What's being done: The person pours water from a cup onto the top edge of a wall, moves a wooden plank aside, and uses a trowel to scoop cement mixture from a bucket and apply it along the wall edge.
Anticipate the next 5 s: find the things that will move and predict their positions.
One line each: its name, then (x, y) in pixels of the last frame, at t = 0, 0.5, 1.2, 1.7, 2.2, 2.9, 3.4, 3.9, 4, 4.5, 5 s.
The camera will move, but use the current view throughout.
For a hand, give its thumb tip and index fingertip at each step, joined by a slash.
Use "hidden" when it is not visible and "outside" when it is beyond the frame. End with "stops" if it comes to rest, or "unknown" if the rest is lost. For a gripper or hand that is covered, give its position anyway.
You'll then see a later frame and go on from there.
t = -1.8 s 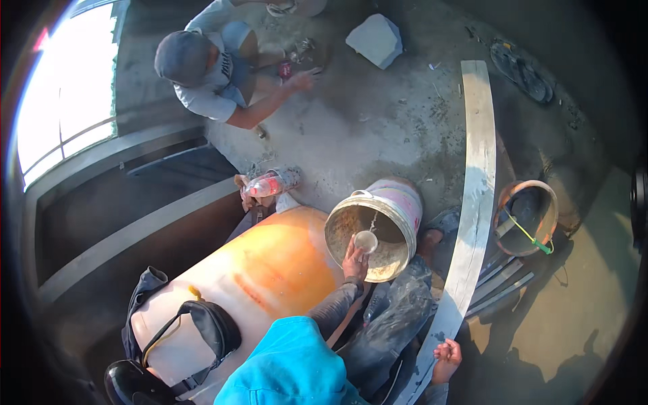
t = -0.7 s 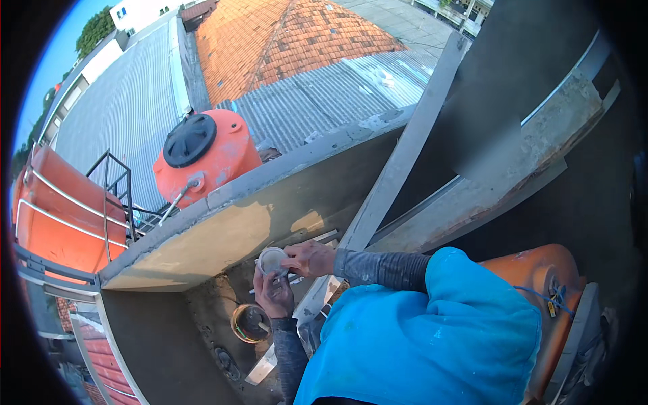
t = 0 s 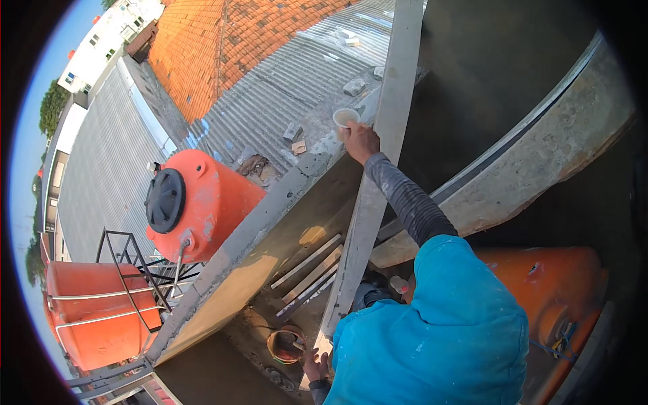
small clear plastic cup: (345, 119) (327, 144) (339, 121) (347, 111) (434, 86) (434, 87) (420, 75) (420, 73) (430, 74) (381, 99) (311, 162)
left hand: (326, 355)/(316, 350) (326, 362)/(320, 359) (311, 352)/(311, 352) (297, 345)/(296, 346) (311, 344)/(309, 345) (312, 343)/(312, 346) (291, 332)/(291, 335) unknown
right hand: (342, 130)/(348, 129) (328, 139)/(333, 142) (338, 116)/(344, 118) (355, 114)/(360, 112) (430, 85)/(437, 85) (431, 81)/(437, 80) (423, 82)/(426, 77) (420, 79)/(423, 76) (425, 74)/(431, 74) (375, 105)/(382, 99) (308, 180)/(303, 175)

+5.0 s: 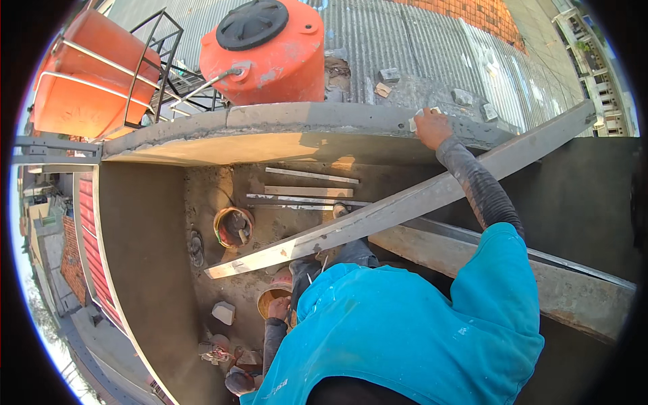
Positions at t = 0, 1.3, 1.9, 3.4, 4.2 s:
small clear plastic cup: (422, 119) (288, 276) (278, 299) hidden hidden
long wooden plank: (405, 206) (405, 206) (405, 206) (455, 236) (411, 108)
left hand: (288, 297)/(287, 306) (278, 303)/(274, 301) (288, 295)/(292, 295) (323, 260)/(319, 242) (268, 245)/(257, 229)
right hand: (421, 131)/(420, 123) (273, 302)/(261, 296) (383, 235)/(389, 234) (474, 218)/(470, 204) (430, 151)/(411, 124)

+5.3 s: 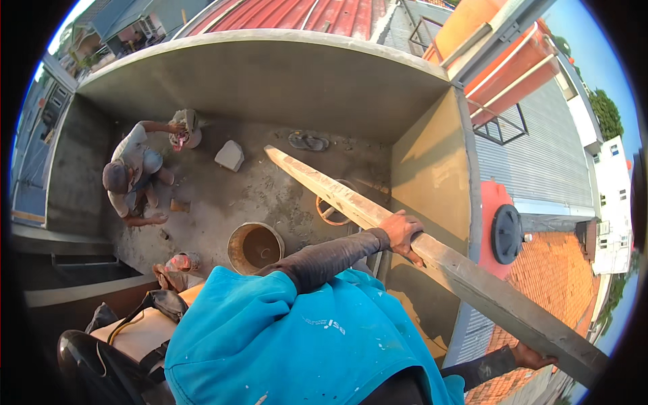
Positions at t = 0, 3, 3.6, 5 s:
long wooden plank: (435, 258) (252, 37) (221, 48) (112, 72)
left hand: (416, 266)/(419, 233) (318, 19)/outside (243, 2)/outside (96, 71)/(101, 67)

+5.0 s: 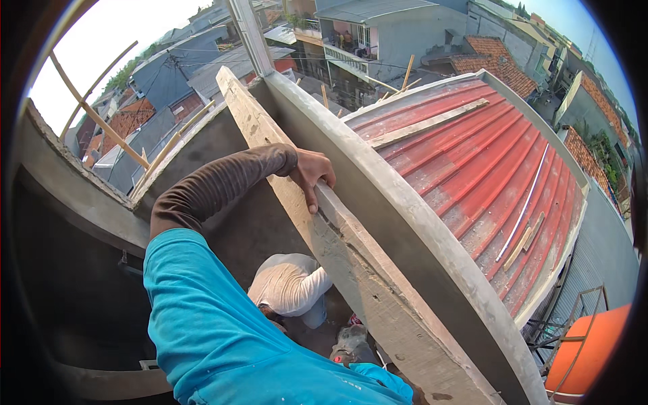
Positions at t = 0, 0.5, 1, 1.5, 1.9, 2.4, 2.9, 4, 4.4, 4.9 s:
long wooden plank: (344, 248) (350, 308) (359, 315) (339, 285) (346, 292) (344, 299) (355, 297) (383, 306) (364, 319) (359, 316)
bucket filled with trash: (352, 346) (352, 346) (352, 346) (352, 346) (352, 346) (368, 282) (332, 323) (339, 331) stops
left hand: (310, 214)/(323, 193) (290, 204)/(304, 193) (305, 214)/(312, 205) (323, 311)/(323, 309) (318, 318)/(320, 316) (329, 314)/(329, 313) (316, 332)/(314, 328) (311, 376)/(313, 379) (368, 343)/(379, 338) (359, 343)/(367, 338)
right hand: (495, 383)/(481, 355) (431, 397)/(429, 378) (416, 365)/(408, 355) (400, 343)/(394, 337) (393, 340)/(384, 332) (399, 343)/(391, 335) (398, 341)/(392, 331) (400, 335)/(395, 327) (388, 345)/(385, 335) (383, 342)/(380, 333)

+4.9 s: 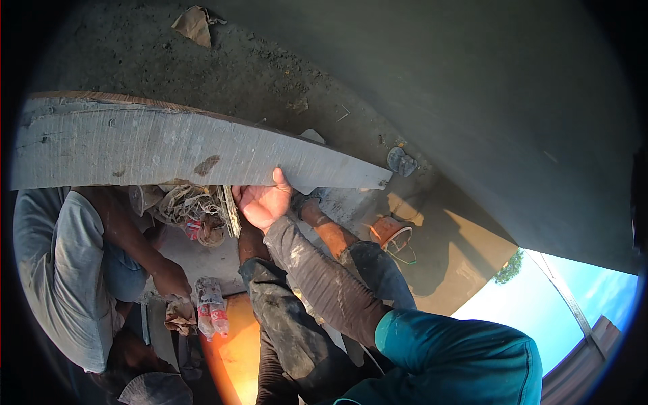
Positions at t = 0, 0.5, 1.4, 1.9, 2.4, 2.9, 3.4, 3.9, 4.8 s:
long wooden plank: (192, 147) (191, 124) (209, 125) (299, 148) (306, 150) (316, 127) (344, 133) stops
pair of dark flip-flops: (402, 161) (402, 161) (402, 161) (399, 157) (406, 174) (398, 172) stops
left hand: (238, 204)/(241, 179) (215, 237)/(218, 224) (236, 294)/(238, 294) (283, 168)/(273, 157) (261, 150)/(260, 142) (305, 126)/(298, 120) (341, 290)/(311, 289) (378, 310)/(355, 311) (398, 275)/(387, 270)
right hand: (281, 170)/(258, 154) (289, 153)/(268, 135) (320, 180)/(319, 183) (393, 155)/(388, 150) (399, 183)/(396, 176) (383, 239)/(378, 237) (376, 229)/(368, 227) (411, 257)/(402, 253) (387, 329)/(383, 327)

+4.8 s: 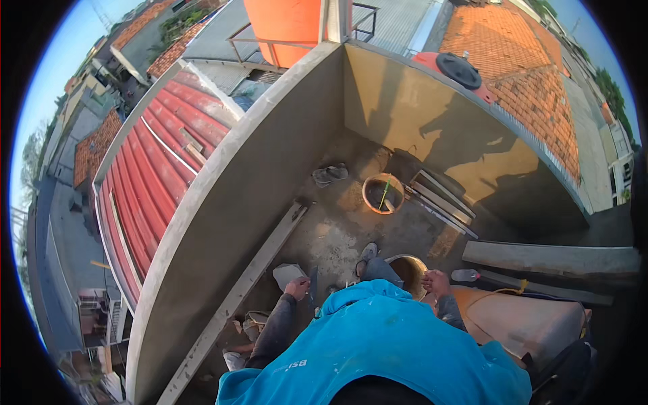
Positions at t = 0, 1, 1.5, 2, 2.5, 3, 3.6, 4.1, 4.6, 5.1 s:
orange cement bucket with green handle: (384, 193) (384, 193) (387, 193) (393, 195) (408, 172) (409, 121) (378, 86) (381, 83) (373, 93) (357, 108)
cement trowel: (388, 204) (388, 204) (388, 197) (399, 194) (404, 180) (414, 143) (394, 92) (393, 71) (382, 45) (381, 52)
left hand: (310, 282)/(310, 282) (356, 195)/(348, 201) (382, 195)/(378, 184) (375, 195)/(379, 195) (392, 167)/(392, 162) (387, 128)/(388, 124) (364, 100)/(358, 95) (367, 96)/(367, 93) (363, 108)/(363, 104) (349, 124)/(350, 120)
right hand: (427, 273)/(425, 275) (405, 264)/(401, 270) (386, 208)/(390, 207) (401, 211)/(405, 209) (413, 199)/(414, 196) (435, 154)/(433, 157) (415, 101)/(416, 104) (416, 80)/(414, 84) (395, 56)/(397, 59) (399, 66)/(401, 63)

